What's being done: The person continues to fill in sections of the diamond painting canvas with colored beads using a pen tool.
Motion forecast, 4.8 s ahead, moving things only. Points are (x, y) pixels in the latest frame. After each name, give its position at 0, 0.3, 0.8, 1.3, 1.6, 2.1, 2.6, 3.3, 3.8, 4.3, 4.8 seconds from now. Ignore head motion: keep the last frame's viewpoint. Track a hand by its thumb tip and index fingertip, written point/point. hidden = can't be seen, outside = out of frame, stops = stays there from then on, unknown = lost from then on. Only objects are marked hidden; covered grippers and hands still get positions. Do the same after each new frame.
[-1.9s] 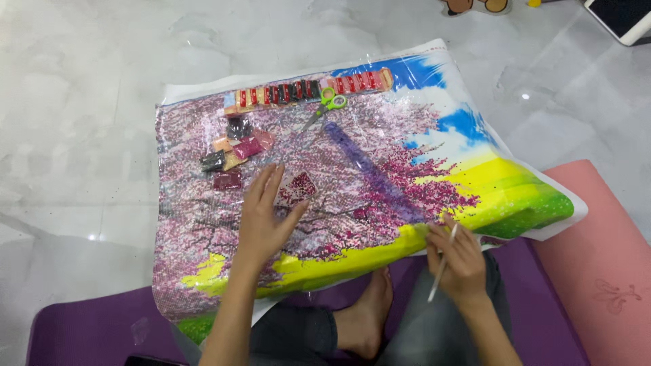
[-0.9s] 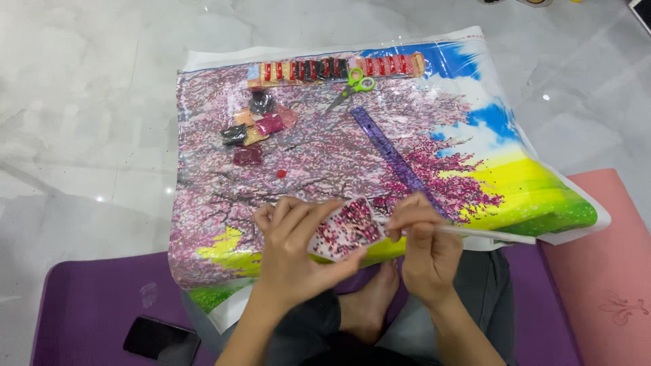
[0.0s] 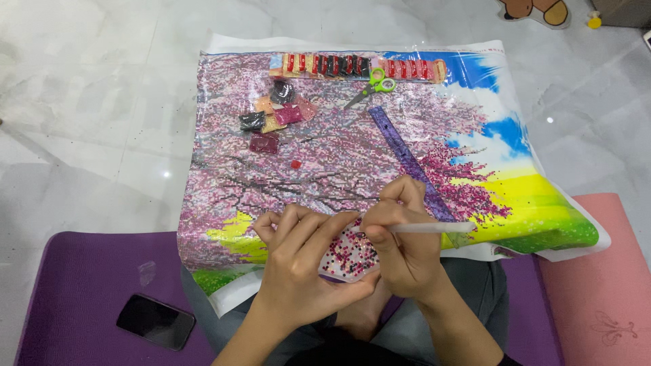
white diamond painting pen: (417, 227) (412, 226) (490, 189) (498, 208) (442, 194) (415, 190) (411, 191) (413, 193) (478, 236) (431, 273) (410, 272)
purple plastic ruler: (412, 171) (412, 171) (412, 171) (412, 171) (412, 171) (412, 171) (412, 171) (412, 171) (419, 167) (406, 176) (394, 175)
small white tray of beads: (349, 253) (351, 252) (365, 209) (339, 175) (346, 174) stops
left hand: (377, 263)/(354, 217) (375, 261)/(358, 218) (374, 236)/(366, 191) (351, 194)/(336, 161) (359, 199)/(341, 164) (360, 212)/(353, 191) (366, 214)/(354, 188) (366, 213)/(353, 189) (368, 216)/(356, 190) (394, 249)/(393, 214) (407, 246)/(394, 207)
right hand: (374, 231)/(365, 231) (372, 229)/(366, 231) (509, 173)/(492, 186) (511, 196)/(499, 202) (448, 181)/(430, 194) (403, 193)/(392, 205) (399, 194)/(391, 205) (401, 194)/(395, 205) (450, 230)/(460, 216) (420, 259)/(420, 248) (402, 256)/(401, 248)

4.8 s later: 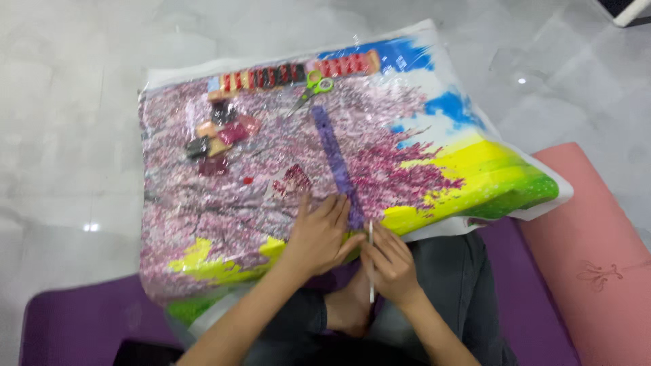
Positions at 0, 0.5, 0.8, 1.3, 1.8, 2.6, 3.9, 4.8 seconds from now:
white diamond painting pen: (371, 261) (394, 258) (425, 232) (460, 248) (392, 174) (362, 210) (437, 159) (427, 171)
purple plastic ruler: (339, 171) (351, 170) (370, 159) (359, 156) stops
small white tray of beads: (290, 182) (290, 182) (290, 182) (286, 180) (285, 200) (293, 223) (303, 182) (287, 160)
left hand: (365, 237)/(348, 201) (331, 204)/(329, 183) (311, 204)/(282, 162) (302, 195)/(281, 168) (312, 222)/(278, 175) (314, 238)/(283, 197) (321, 204)/(295, 164) (310, 189)/(291, 165)
right hand: (362, 248)/(359, 240) (381, 241)/(377, 238) (417, 216)/(411, 213) (446, 220)/(441, 197) (364, 173)/(340, 183) (314, 216)/(320, 229) (443, 145)/(417, 160) (432, 159)/(418, 171)

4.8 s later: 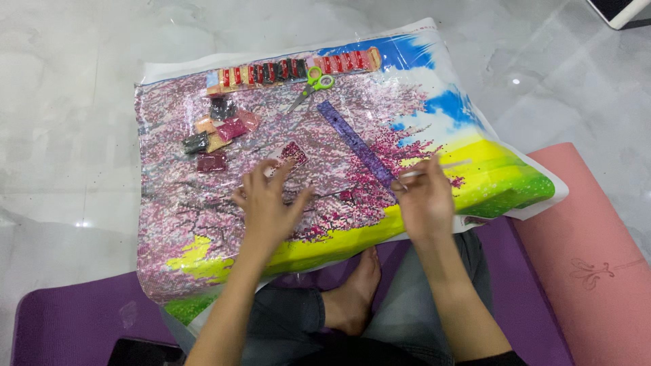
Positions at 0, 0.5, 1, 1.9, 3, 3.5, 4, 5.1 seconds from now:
white diamond painting pen: (429, 171) (354, 174) (353, 176) (373, 178) (371, 255) (370, 256) (421, 228) (362, 220)
purple plastic ruler: (366, 158) (366, 158) (366, 158) (366, 158) (335, 167) (336, 168) (366, 155) (362, 155)
small white tray of beads: (291, 157) (291, 157) (291, 157) (291, 157) (291, 157) (291, 157) (291, 157) (288, 181)
left hand: (312, 188)/(293, 163) (329, 228)/(308, 201) (328, 226)/(307, 200) (329, 226)/(307, 201) (355, 231)/(346, 198) (360, 227)/(346, 202) (300, 187)/(269, 143) (294, 198)/(272, 174)
right hand: (434, 158)/(420, 170) (339, 189)/(339, 197) (338, 187)/(340, 197) (357, 176)/(346, 183) (354, 249)/(353, 241) (352, 245)/(350, 240) (406, 216)/(406, 210) (335, 238)/(337, 202)

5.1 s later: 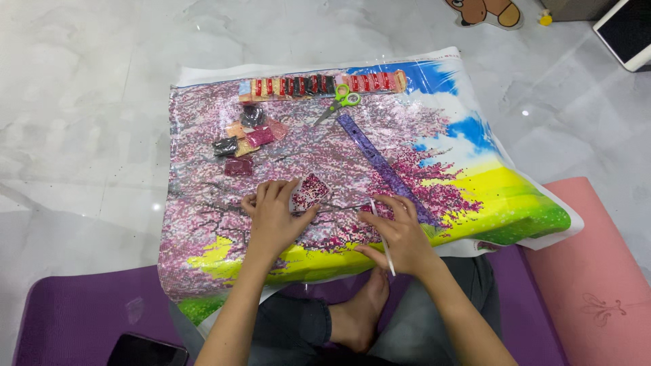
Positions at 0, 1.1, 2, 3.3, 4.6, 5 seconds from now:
white diamond painting pen: (382, 237) (389, 238) (405, 237) (396, 259) (426, 248) (422, 256)
small white tray of beads: (309, 192) (308, 192) (308, 192) (321, 272) (348, 266) (352, 265)
left hand: (318, 209)/(297, 184) (318, 209)/(297, 184) (317, 208)/(296, 183) (340, 290)/(314, 244) (367, 285)/(340, 240) (370, 287)/(346, 239)
right hand: (355, 252)/(359, 217) (363, 250)/(366, 214) (391, 231)/(382, 212) (357, 269)/(354, 281) (395, 255)/(390, 274) (394, 263)/(393, 277)

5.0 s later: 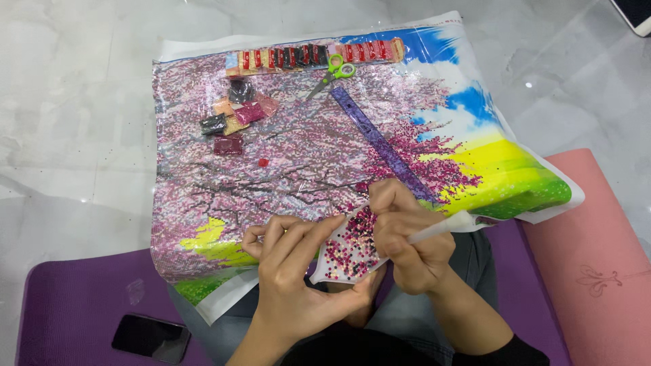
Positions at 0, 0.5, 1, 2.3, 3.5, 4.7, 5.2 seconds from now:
white diamond painting pen: (422, 235) (442, 221) (472, 171) (377, 174) (369, 180) (369, 178) (389, 169)
small white tray of beads: (349, 245) (352, 242) (295, 173) (300, 158) stops
left hand: (368, 267)/(342, 219) (370, 264)/(346, 216) (304, 189)/(281, 164) (342, 214)/(325, 193) stops
right hand: (392, 243)/(391, 257) (409, 230)/(395, 249) (475, 162)/(449, 187) (364, 180)/(360, 193) (356, 185)/(356, 195) (355, 184)/(356, 194) (375, 171)/(363, 186)

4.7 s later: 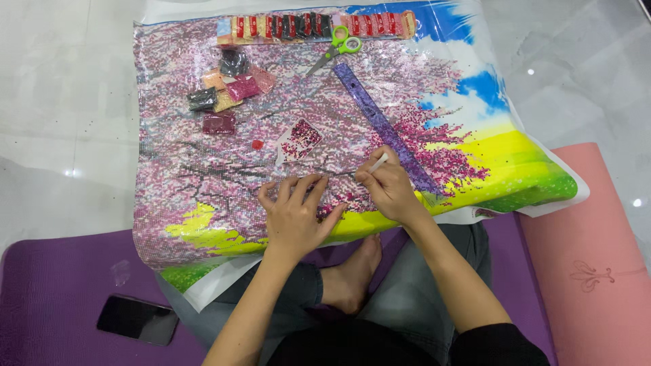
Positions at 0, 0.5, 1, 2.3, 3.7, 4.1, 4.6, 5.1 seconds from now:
white diamond painting pen: (373, 167) (395, 157) (398, 162) (439, 190) (373, 231) (435, 222) (473, 225) (410, 190)
purple plastic ruler: (390, 131) (390, 131) (390, 131) (390, 131) (360, 136) (395, 138) stops
small white tray of beads: (299, 141) (299, 141) (299, 141) (307, 141) (313, 147) (313, 147) (314, 151) (330, 204)
left hand: (343, 204)/(325, 181) (342, 206)/(325, 181) (343, 205)/(325, 183) (321, 156)/(294, 130) (359, 197)/(361, 186) (328, 166)/(280, 113) (328, 167)/(303, 135) (354, 225)/(320, 180)
right hand: (358, 172)/(358, 183) (380, 160)/(366, 175) (381, 156)/(362, 160) (411, 198)/(419, 173) (363, 220)/(358, 217) (427, 209)/(420, 204) (465, 205)/(459, 194) (377, 200)/(351, 208)

